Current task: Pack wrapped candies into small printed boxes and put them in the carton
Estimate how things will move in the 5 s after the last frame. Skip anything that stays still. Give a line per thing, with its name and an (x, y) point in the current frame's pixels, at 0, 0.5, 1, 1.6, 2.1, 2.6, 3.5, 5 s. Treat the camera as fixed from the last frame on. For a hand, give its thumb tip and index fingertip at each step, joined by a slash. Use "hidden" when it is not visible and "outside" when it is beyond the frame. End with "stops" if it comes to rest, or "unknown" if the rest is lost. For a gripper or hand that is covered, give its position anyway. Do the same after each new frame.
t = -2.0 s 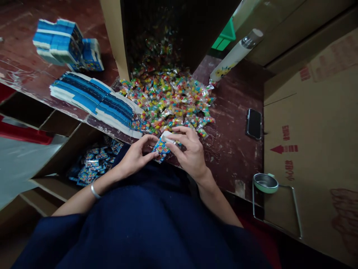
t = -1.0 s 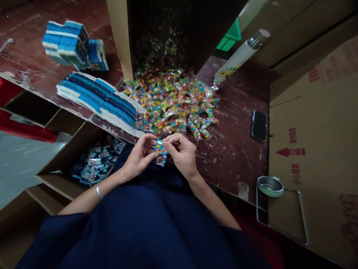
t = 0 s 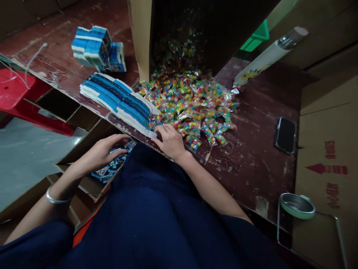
small blue printed candy box: (153, 124) (153, 135) (168, 153) (168, 148) (169, 156) (169, 157) (167, 170) hidden
left hand: (127, 151)/(131, 140) (150, 130)/(157, 130) (170, 165)/(176, 153) (169, 149)/(162, 131) (172, 157)/(163, 142) (169, 159)/(169, 139) (169, 171)/(168, 156) unknown
right hand: (152, 139)/(153, 134) (160, 158)/(154, 155) (168, 153)/(177, 149) (173, 148)/(177, 136) (176, 146)/(180, 146) (172, 144)/(176, 147) (170, 160)/(170, 162) (194, 144)/(199, 142)

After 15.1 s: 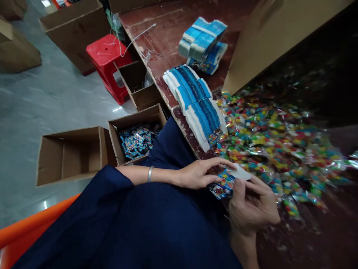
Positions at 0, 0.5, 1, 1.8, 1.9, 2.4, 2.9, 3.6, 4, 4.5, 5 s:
small blue printed candy box: (225, 183) (220, 176) (221, 182) hidden hidden hidden hidden hidden hidden hidden hidden
small blue printed candy box: hidden hidden hidden (220, 140) (221, 140) (220, 147) (220, 137) (209, 137) (217, 150) (235, 174) (229, 197)
left hand: (227, 183)/(238, 173) (213, 172)/(224, 161) (218, 177)/(230, 171) (175, 132)/(181, 126) (186, 141)/(189, 140) (222, 153)/(212, 157) (225, 141)/(225, 137) (205, 138)/(213, 137) (209, 151)/(220, 147) (230, 182)/(242, 173) (233, 207)/(239, 204)
right hand: (235, 179)/(241, 182) (230, 170)/(233, 171) (235, 177)/(231, 179) (222, 161)/(227, 153) (209, 154)/(217, 146) (225, 163)/(221, 159) (226, 182)/(223, 176) (189, 170)/(188, 165) (259, 187)/(250, 172) (227, 175)/(239, 164) (235, 191)/(238, 195)

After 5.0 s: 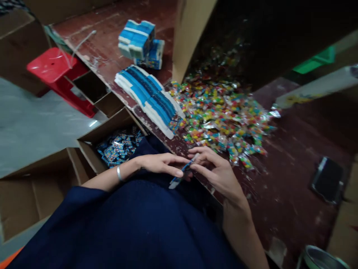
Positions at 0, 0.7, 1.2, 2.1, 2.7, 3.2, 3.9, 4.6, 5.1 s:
small blue printed candy box: (184, 170) (181, 151) (185, 152) (183, 158) (179, 163) (158, 170) (189, 154) (188, 158) (185, 158)
left hand: (185, 178)/(196, 173) (188, 153)/(186, 155) (186, 152)/(179, 134) (184, 157)/(181, 143) (182, 159)/(183, 151) (154, 165)/(165, 156) (187, 161)/(184, 147) (190, 159)/(183, 143) (184, 160)/(188, 146)
right hand: (190, 163)/(194, 166) (189, 158)/(197, 150) (191, 150)/(194, 144) (190, 148)/(192, 149) (186, 157)/(184, 155) (200, 148)/(205, 146) (198, 150)/(196, 150) (195, 150)/(197, 150) (193, 148)/(193, 154)

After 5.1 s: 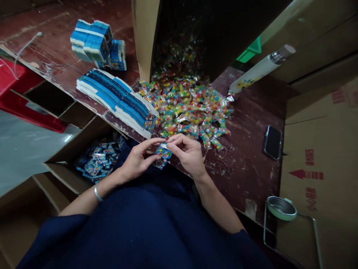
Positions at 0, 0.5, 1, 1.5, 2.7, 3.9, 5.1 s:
small blue printed candy box: (149, 123) (150, 123) (148, 130) (158, 155) (160, 154) (162, 167) (164, 156)
left hand: (163, 157)/(164, 143) (123, 150)/(127, 137) (143, 129)/(148, 134) (158, 162)/(166, 150) (161, 151)/(155, 140) (165, 165)/(167, 151) (160, 158)/(160, 154)
right hand: (167, 144)/(170, 149) (146, 139)/(148, 133) (159, 147)/(153, 146) (159, 158)/(163, 147) (168, 143)/(171, 141) (164, 152)/(169, 154) (190, 145)/(192, 140)

